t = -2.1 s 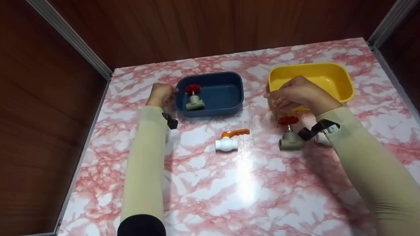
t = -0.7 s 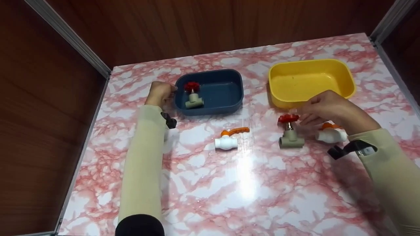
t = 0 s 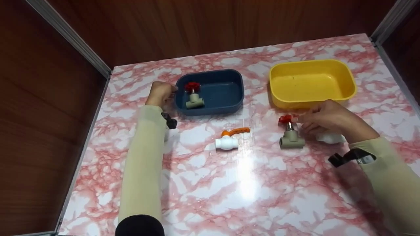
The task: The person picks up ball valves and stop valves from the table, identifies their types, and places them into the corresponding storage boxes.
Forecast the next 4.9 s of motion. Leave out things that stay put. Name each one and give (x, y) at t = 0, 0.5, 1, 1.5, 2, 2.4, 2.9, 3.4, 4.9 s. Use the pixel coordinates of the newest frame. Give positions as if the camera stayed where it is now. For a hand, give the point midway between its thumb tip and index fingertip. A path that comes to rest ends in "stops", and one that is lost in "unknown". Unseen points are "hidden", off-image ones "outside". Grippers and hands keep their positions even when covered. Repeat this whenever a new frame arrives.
grey-green stop valve with red handwheel: (291, 134) (291, 134) (291, 135) (291, 135) (292, 133) (292, 132) (292, 128) (291, 122) (281, 108)
right hand: (299, 121) (296, 127) (294, 133) (292, 136) (294, 133) (292, 132) (290, 128) (289, 114) (280, 108)

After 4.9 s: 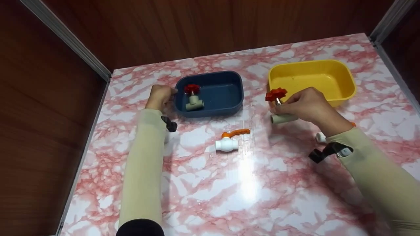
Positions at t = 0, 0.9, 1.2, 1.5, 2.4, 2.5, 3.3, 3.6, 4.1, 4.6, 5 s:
grey-green stop valve with red handwheel: (281, 109) (275, 100) (273, 99) (270, 95) (262, 90) (260, 90) (253, 88) (250, 86) (246, 86) (242, 85) (237, 86)
right hand: (280, 109) (273, 100) (272, 99) (270, 95) (261, 90) (260, 89) (251, 87) (249, 86) (245, 84) (240, 83) (236, 84)

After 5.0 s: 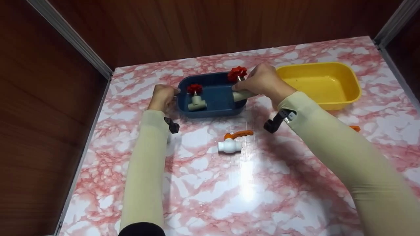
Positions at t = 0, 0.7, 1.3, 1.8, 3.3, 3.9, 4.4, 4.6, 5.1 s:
grey-green stop valve with red handwheel: (241, 87) (237, 86) (231, 88) (228, 89) (222, 92) stops
right hand: (241, 85) (238, 84) (232, 85) (228, 86) (225, 87) stops

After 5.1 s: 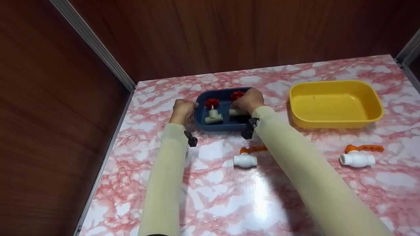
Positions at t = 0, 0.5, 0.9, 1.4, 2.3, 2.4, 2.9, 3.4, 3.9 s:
right hand: (242, 100) (240, 101) (240, 102) (239, 105) (239, 105) (239, 105) (236, 100) (245, 94) (260, 85)

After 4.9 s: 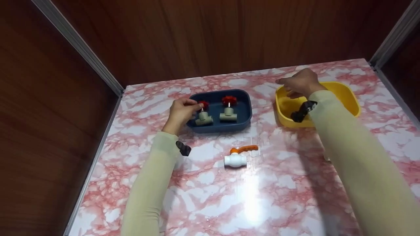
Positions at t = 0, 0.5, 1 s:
left hand: (204, 103) (221, 113) (234, 129)
right hand: (284, 81) (305, 78) (328, 73)

